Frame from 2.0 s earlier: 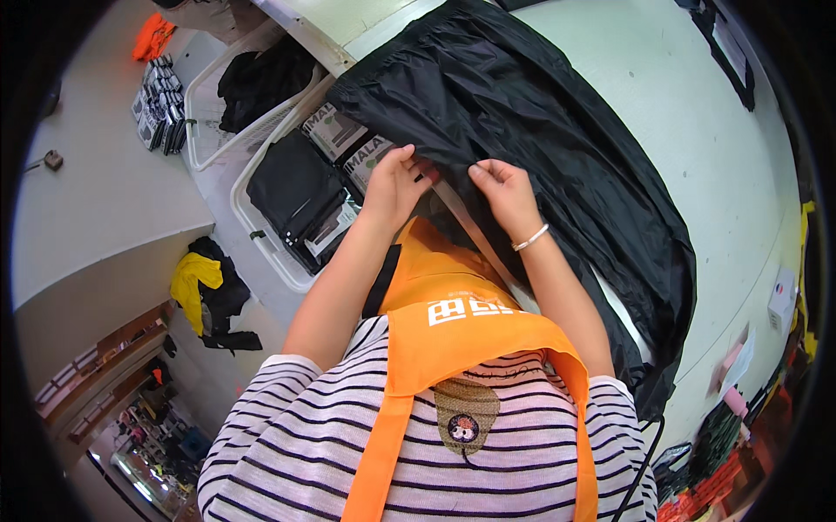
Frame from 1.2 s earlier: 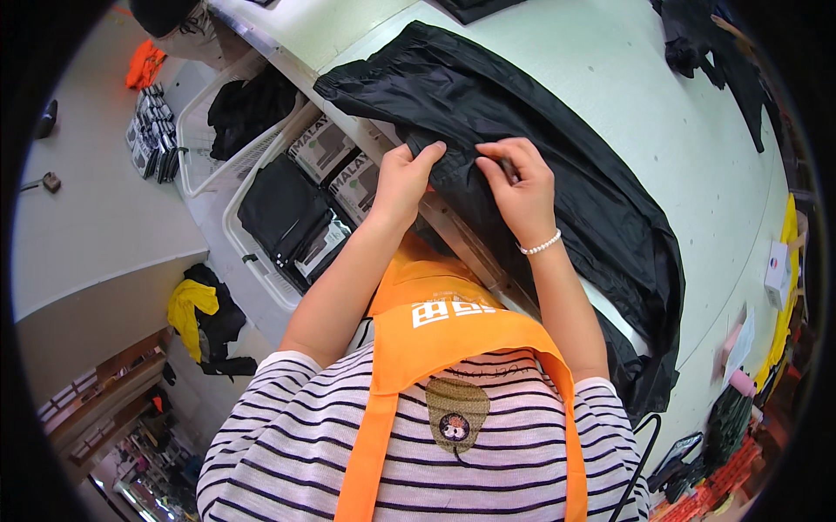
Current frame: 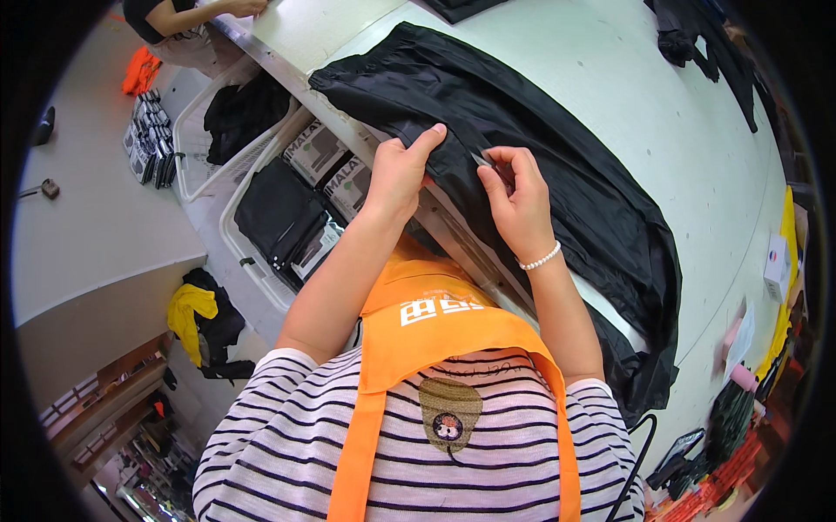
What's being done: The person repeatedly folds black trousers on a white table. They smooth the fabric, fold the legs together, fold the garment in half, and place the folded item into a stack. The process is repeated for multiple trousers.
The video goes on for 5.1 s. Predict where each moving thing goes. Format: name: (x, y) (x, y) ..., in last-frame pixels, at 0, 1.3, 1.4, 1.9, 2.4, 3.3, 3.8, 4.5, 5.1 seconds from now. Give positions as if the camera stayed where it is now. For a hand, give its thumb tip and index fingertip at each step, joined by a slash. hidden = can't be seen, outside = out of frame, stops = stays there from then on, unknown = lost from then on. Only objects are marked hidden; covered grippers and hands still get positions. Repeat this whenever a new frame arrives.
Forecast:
black trousers: (555, 176) (560, 177) (560, 176) (545, 161) (541, 160) (519, 137) (496, 151) (546, 239) (590, 266)
small thread snips: (489, 164) (479, 151) (481, 151) (496, 162) (461, 99) (407, 70) (571, 191) (651, 406) (659, 407)
left hand: (440, 125)/(443, 137) (444, 122)/(448, 134) (445, 122)/(448, 134) (366, 91)/(371, 91) (386, 81)/(391, 77) (380, 78)/(386, 80) (284, 88)/(295, 82) (478, 187)/(471, 152) (466, 180)/(457, 145)
right hand: (478, 173)/(491, 161) (471, 155)/(487, 149) (471, 154)/(487, 148) (469, 166)/(472, 170) (456, 110)/(462, 100) (411, 81)/(418, 74) (564, 190)/(589, 181) (647, 411)/(654, 405) (615, 394)/(633, 388)

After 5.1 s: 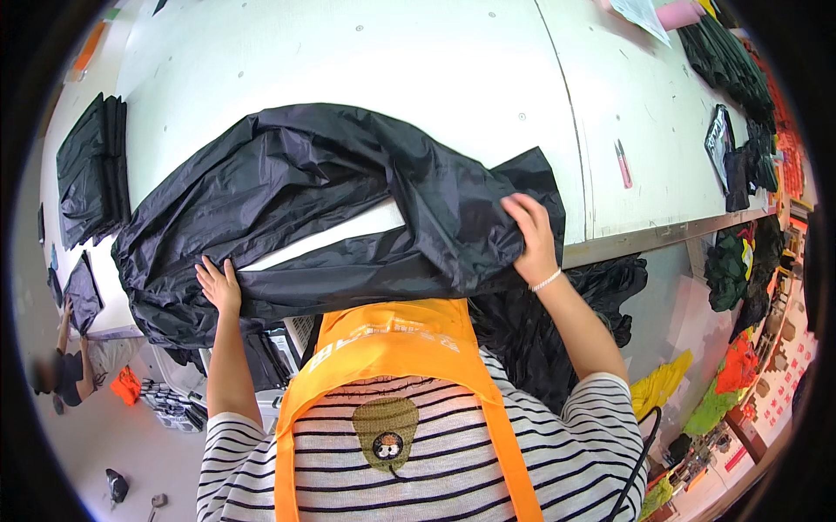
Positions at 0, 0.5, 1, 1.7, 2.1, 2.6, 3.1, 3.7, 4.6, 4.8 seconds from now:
black trousers: (313, 196) (322, 190) (332, 184) (287, 222) (288, 227) (341, 196) (248, 241) (198, 246) (181, 252) (186, 252)
small thread snips: (623, 164) (623, 164) (623, 164) (623, 164) (623, 164) (618, 152) (601, 106) (149, 217) stops
right hand: (507, 232)/(510, 205) (567, 116)/(568, 124) (561, 100)/(563, 105) (618, 165)/(623, 162) (584, 248)/(599, 239) (618, 160)/(630, 151) (615, 83)/(608, 84) (165, 210)/(172, 203) (159, 211)/(164, 202) (160, 211)/(164, 202)

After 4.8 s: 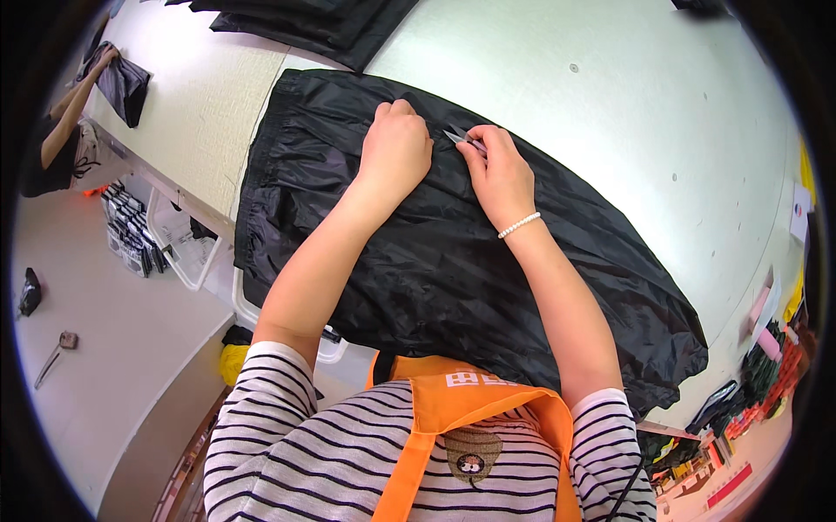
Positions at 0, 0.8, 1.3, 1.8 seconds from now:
black trousers: (451, 241) (454, 248) (504, 279) (543, 269)
small thread snips: (466, 141) (442, 149) (646, 293) (671, 390)
left hand: (425, 140)/(420, 136) (419, 129)/(412, 127) (326, 312)/(308, 322) (306, 292)/(325, 275)
right hand: (461, 145)/(474, 138) (438, 154)/(451, 153) (631, 296)/(648, 288) (669, 388)/(671, 390)

